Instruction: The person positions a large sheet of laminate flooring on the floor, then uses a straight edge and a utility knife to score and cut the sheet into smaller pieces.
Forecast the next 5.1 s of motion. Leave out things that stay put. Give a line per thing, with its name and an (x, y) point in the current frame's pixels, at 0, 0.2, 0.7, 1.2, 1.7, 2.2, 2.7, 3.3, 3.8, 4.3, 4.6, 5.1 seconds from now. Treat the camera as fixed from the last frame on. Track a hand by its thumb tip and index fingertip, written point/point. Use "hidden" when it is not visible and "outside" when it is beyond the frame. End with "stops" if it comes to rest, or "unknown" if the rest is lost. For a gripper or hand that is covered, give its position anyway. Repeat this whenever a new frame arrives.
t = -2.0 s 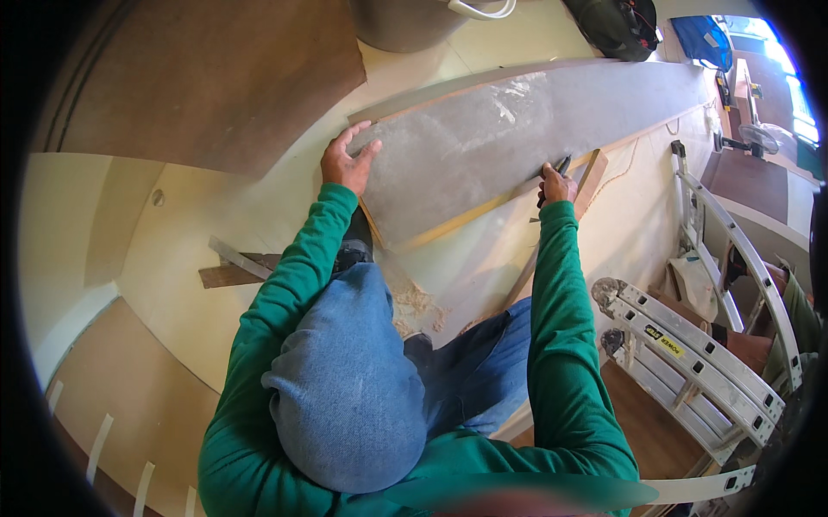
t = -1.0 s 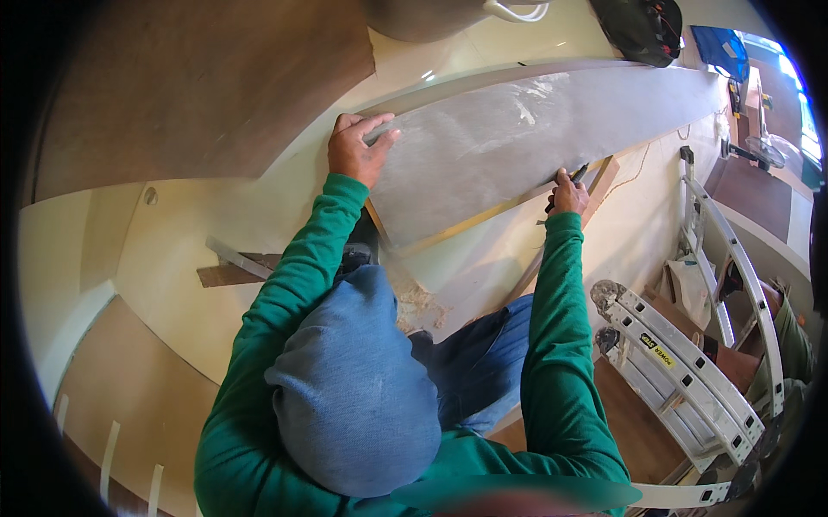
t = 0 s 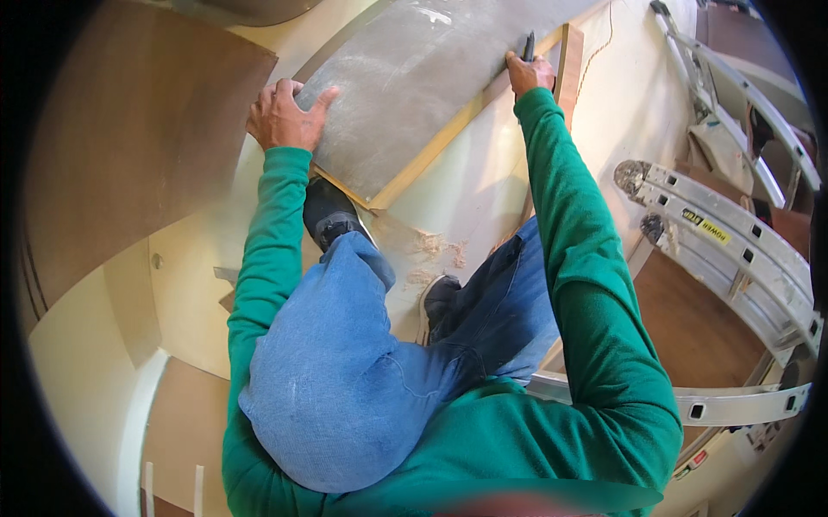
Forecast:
long grey laminate sheet: (446, 52) (427, 69) (415, 78) (431, 58) (451, 34) (468, 28) (468, 27) (481, 11) (480, 8) (473, 14) stops
black utility knife: (529, 49) (527, 48) (521, 48) (471, 105) (463, 105) (478, 101) (484, 100) (505, 76) stops
left hand: (330, 92)/(296, 88) (330, 90)/(295, 86) (330, 99)/(298, 80) (335, 91)/(302, 68) (334, 94)/(305, 68) (308, 91)/(268, 87) (343, 125)/(322, 149) (344, 99)/(329, 124) (349, 101)/(323, 114) (347, 101)/(313, 84) (343, 99)/(315, 82) (342, 102)/(308, 90)
right hand: (510, 54)/(521, 67) (507, 54)/(521, 67) (503, 48)/(515, 63) (447, 106)/(454, 108) (443, 109)/(455, 109) (454, 107)/(467, 112) (463, 101)/(474, 107) (478, 69)/(495, 82) stops

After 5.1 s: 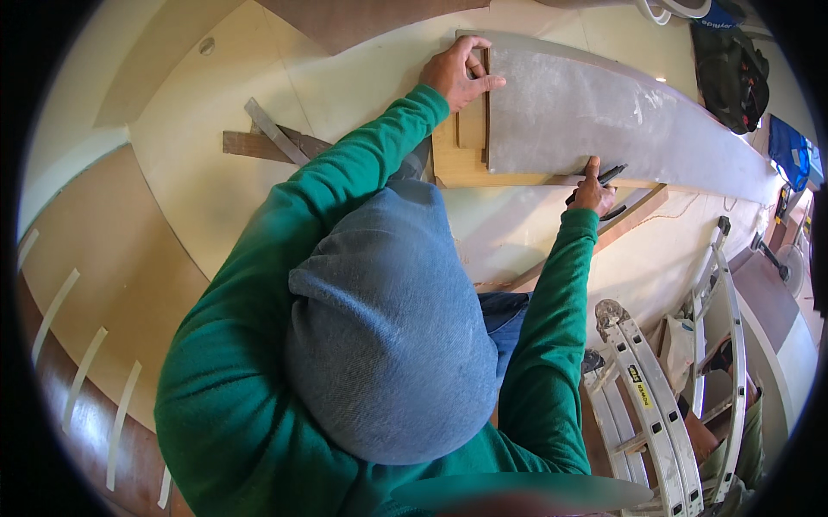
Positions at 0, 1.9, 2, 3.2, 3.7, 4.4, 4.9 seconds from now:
black utility knife: (608, 176) (606, 178) (607, 178) (580, 167) (578, 168) stops
left hand: (504, 84)/(485, 48) (504, 87)/(494, 52) (504, 87)/(494, 51) (505, 83)/(491, 47) (503, 83)/(485, 44) (509, 86)/(499, 66) (561, 112)/(562, 59)
right hand: (594, 156)/(593, 177) (591, 159)/(591, 184) (591, 159)/(592, 184) (560, 153)/(572, 174) stops

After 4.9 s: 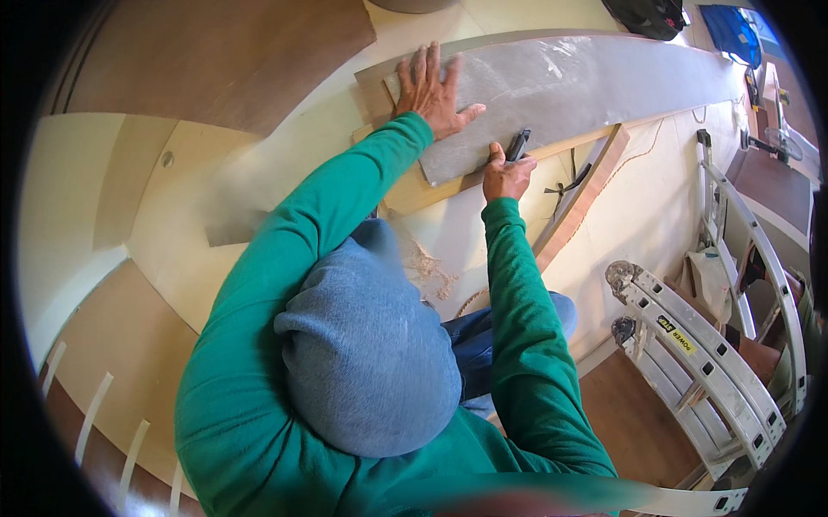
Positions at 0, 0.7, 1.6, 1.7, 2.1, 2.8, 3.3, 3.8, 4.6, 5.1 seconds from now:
long grey laminate sheet: (569, 87) (572, 88) (569, 89) (572, 86) (602, 80) stops
black utility knife: (517, 146) (558, 147) (528, 166) (527, 162) (575, 222) (463, 161) (571, 239) (562, 255) (636, 263) (750, 263)
wooden straight edge strip: (572, 213) (572, 213) (572, 213) (572, 213) (574, 211) (557, 233) (567, 228) (570, 239) (682, 230) (770, 260)
right hand: (495, 145)/(521, 158) (539, 138)/(545, 150) (504, 156)/(508, 162) (506, 155)/(512, 161) (548, 205)/(562, 218) (420, 170)/(464, 169) (559, 229)/(572, 240) (546, 253)/(564, 260) (627, 246)/(657, 249) (749, 235)/(768, 255)

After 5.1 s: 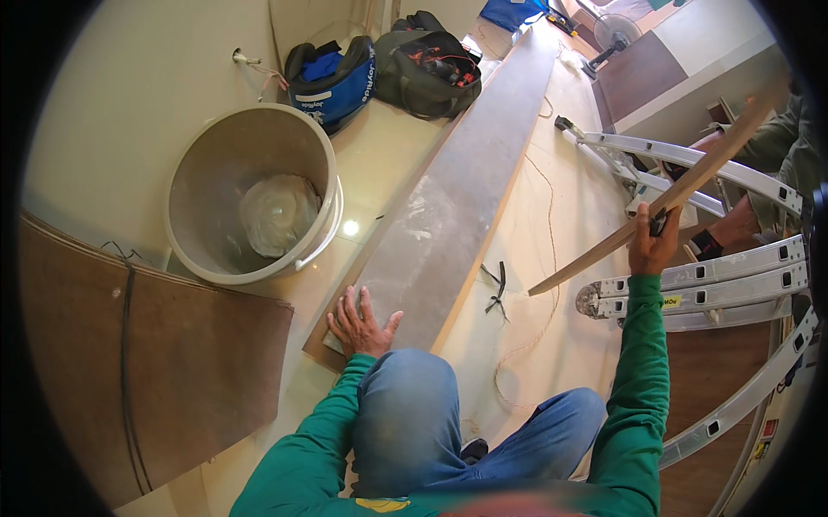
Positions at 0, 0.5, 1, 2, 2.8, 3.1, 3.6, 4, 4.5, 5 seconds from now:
black utility knife: (659, 222) (595, 239) (506, 296) (461, 299) (456, 308) (455, 309) (457, 309) (443, 254) (409, 257) (403, 255)
wooden straight edge strip: (673, 196) (595, 193) (483, 265) (455, 280) (443, 294) (442, 293) (440, 294) (446, 295) (437, 292) (434, 291)
left hand: (398, 314)/(362, 288) (402, 313)/(364, 286) (398, 312)/(360, 287) (403, 305)/(361, 272) (398, 299)/(373, 261) (402, 297)/(371, 262) (405, 299)/(374, 261) (403, 299)/(373, 261) (431, 330)/(414, 325) (448, 329)/(427, 324)
right hand: (641, 208)/(668, 195) (581, 239)/(607, 199) (506, 303)/(501, 249) (465, 309)/(449, 262) (463, 316)/(445, 271) (463, 318)/(444, 272) (464, 321)/(445, 272) (434, 274)/(438, 256) (410, 277)/(418, 261) (405, 277)/(413, 259)

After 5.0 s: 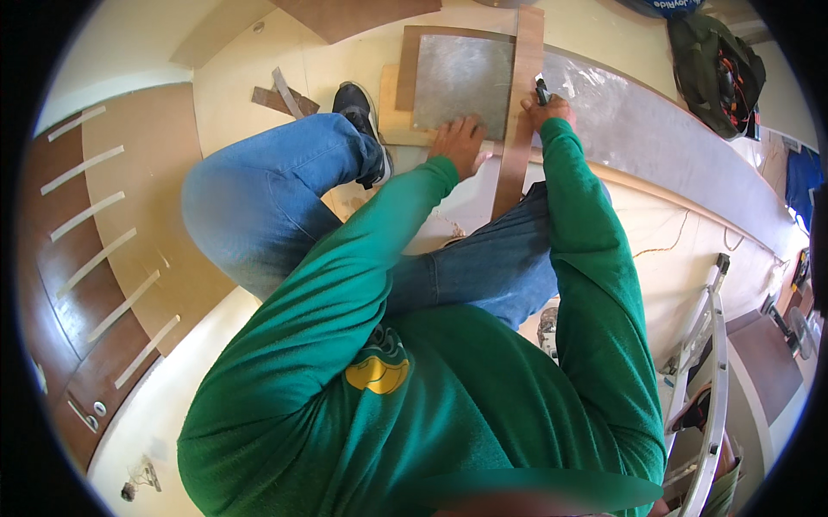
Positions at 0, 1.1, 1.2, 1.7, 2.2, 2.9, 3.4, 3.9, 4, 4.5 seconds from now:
black utility knife: (542, 93) (548, 99) (547, 100) (526, 165) (507, 158) (521, 158) (512, 156) (516, 159) (513, 156) (508, 155)
left hand: (486, 155)/(483, 130) (508, 145)/(528, 72) (508, 146)/(526, 72) (510, 145)/(527, 70) (508, 145)/(526, 70) (505, 141)/(527, 70) (502, 137)/(526, 71) unknown
right hand: (522, 100)/(543, 107) (523, 104)/(546, 116) (525, 109)/(546, 118) (502, 176)/(539, 173) (495, 166)/(529, 159) (505, 171)/(535, 158) (501, 169)/(530, 157) stops

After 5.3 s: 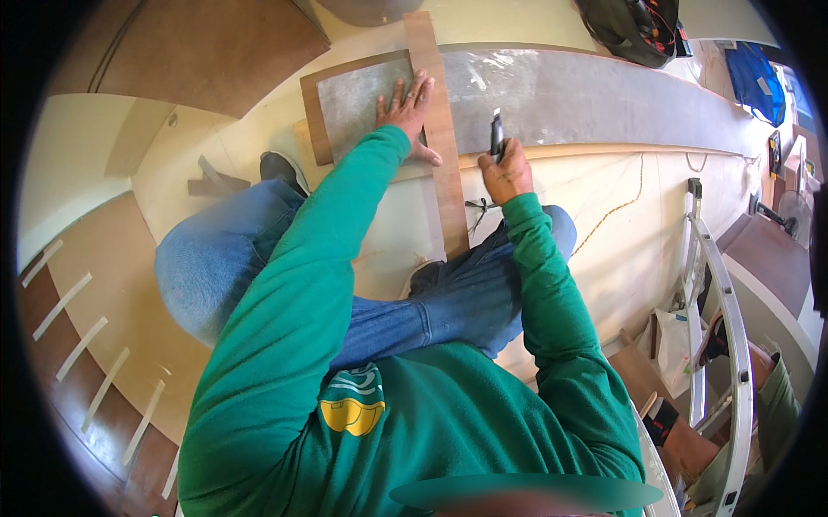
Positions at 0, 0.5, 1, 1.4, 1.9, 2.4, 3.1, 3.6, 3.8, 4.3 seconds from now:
black utility knife: (497, 137) (507, 113) (491, 107) (460, 75) (448, 68) (451, 91) (467, 86) (452, 70) (447, 71) (481, 121)
right hand: (484, 157)/(499, 154) (498, 126)/(502, 139) (484, 120)/(491, 131) (457, 93)/(467, 91) (445, 83)/(456, 84) (452, 115)/(467, 110) (468, 115)/(482, 115) (442, 88)/(455, 88) (446, 98)/(460, 96) (478, 150)/(491, 147)

